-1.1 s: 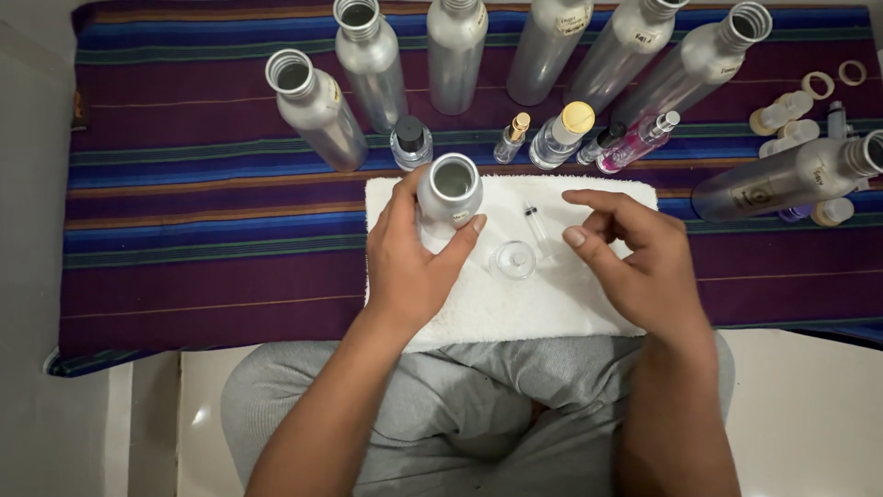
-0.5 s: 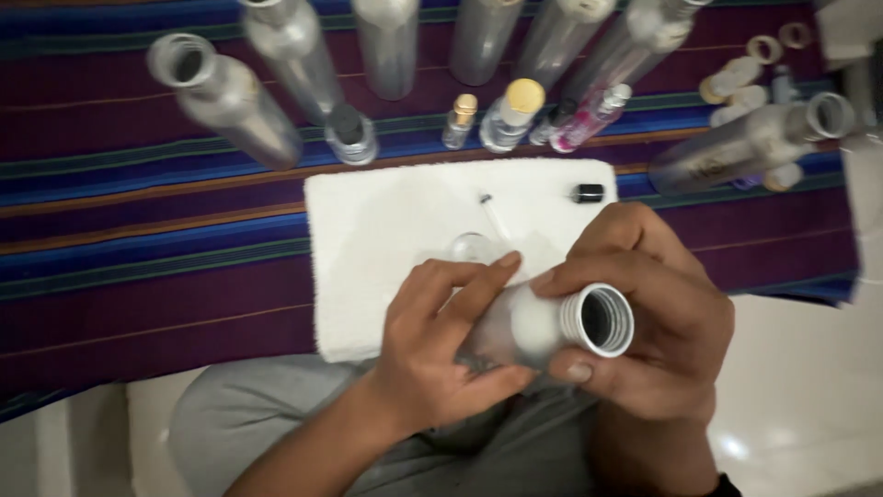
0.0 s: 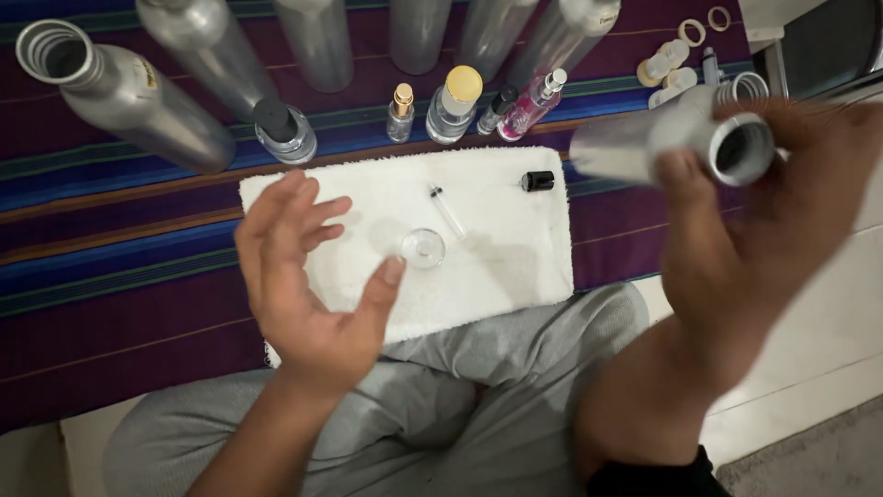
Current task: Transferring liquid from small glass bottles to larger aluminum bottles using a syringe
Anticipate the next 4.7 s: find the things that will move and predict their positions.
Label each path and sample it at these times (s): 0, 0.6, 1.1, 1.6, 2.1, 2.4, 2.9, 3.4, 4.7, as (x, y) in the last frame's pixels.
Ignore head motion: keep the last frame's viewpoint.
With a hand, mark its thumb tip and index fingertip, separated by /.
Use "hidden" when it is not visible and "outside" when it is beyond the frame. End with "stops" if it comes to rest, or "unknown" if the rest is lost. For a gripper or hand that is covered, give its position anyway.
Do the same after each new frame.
open aluminum bottle: (662, 145) (598, 96) (598, 85) (616, 78) stops
open aluminum bottle: (138, 105) (138, 105) (138, 105) (138, 105) (169, 158) (321, 202) (349, 199) (346, 201) (368, 214)
clear plastic syringe: (448, 213) (448, 213) (448, 213) (448, 213) (448, 213) (450, 201) (455, 191) (454, 188) hidden
left hand: (394, 257)/(304, 182) (377, 231)/(316, 169) (370, 231)/(310, 175) (219, 153)/(1, 112) (232, 180)/(102, 137) (369, 228)/(285, 173) (391, 235)/(325, 168) (384, 226)/(318, 162) (360, 228)/(338, 178)
right hand: (672, 140)/(738, 112) (608, 78)/(649, 41) (634, 48)/(663, 15) (618, 86)/(619, 104) (473, 276)/(443, 231) (466, 258)/(448, 233) (477, 217)/(470, 187) (489, 219)/(477, 188) (494, 216)/(441, 201)

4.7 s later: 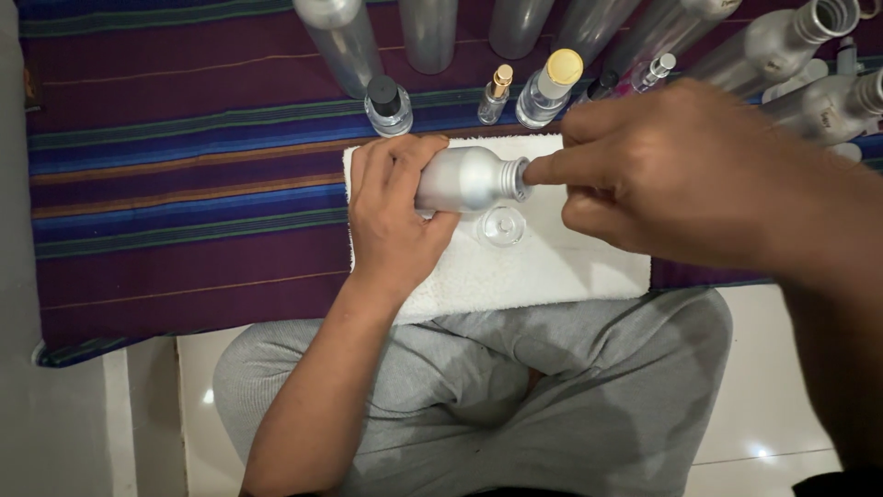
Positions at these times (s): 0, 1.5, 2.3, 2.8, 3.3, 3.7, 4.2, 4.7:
open aluminum bottle: (462, 181) (262, 105) (279, 101) stops
clear plastic syringe: hidden (583, 102) (508, 175) (539, 219) (625, 198) (592, 229) (579, 230) (570, 233)
left hand: (452, 194)/(445, 142) (329, 129)/(238, 83) (471, 207)/(468, 143) (489, 238)/(477, 157) (551, 272)/(469, 150) (506, 243)/(496, 202) stops
right hand: (590, 193)/(539, 173) (650, 156)/(649, 128) (571, 217)/(565, 181) (621, 283)/(581, 193) (736, 270)/(624, 172) (722, 214)/(584, 211) (679, 220)/(567, 214) (627, 224)/(574, 218)

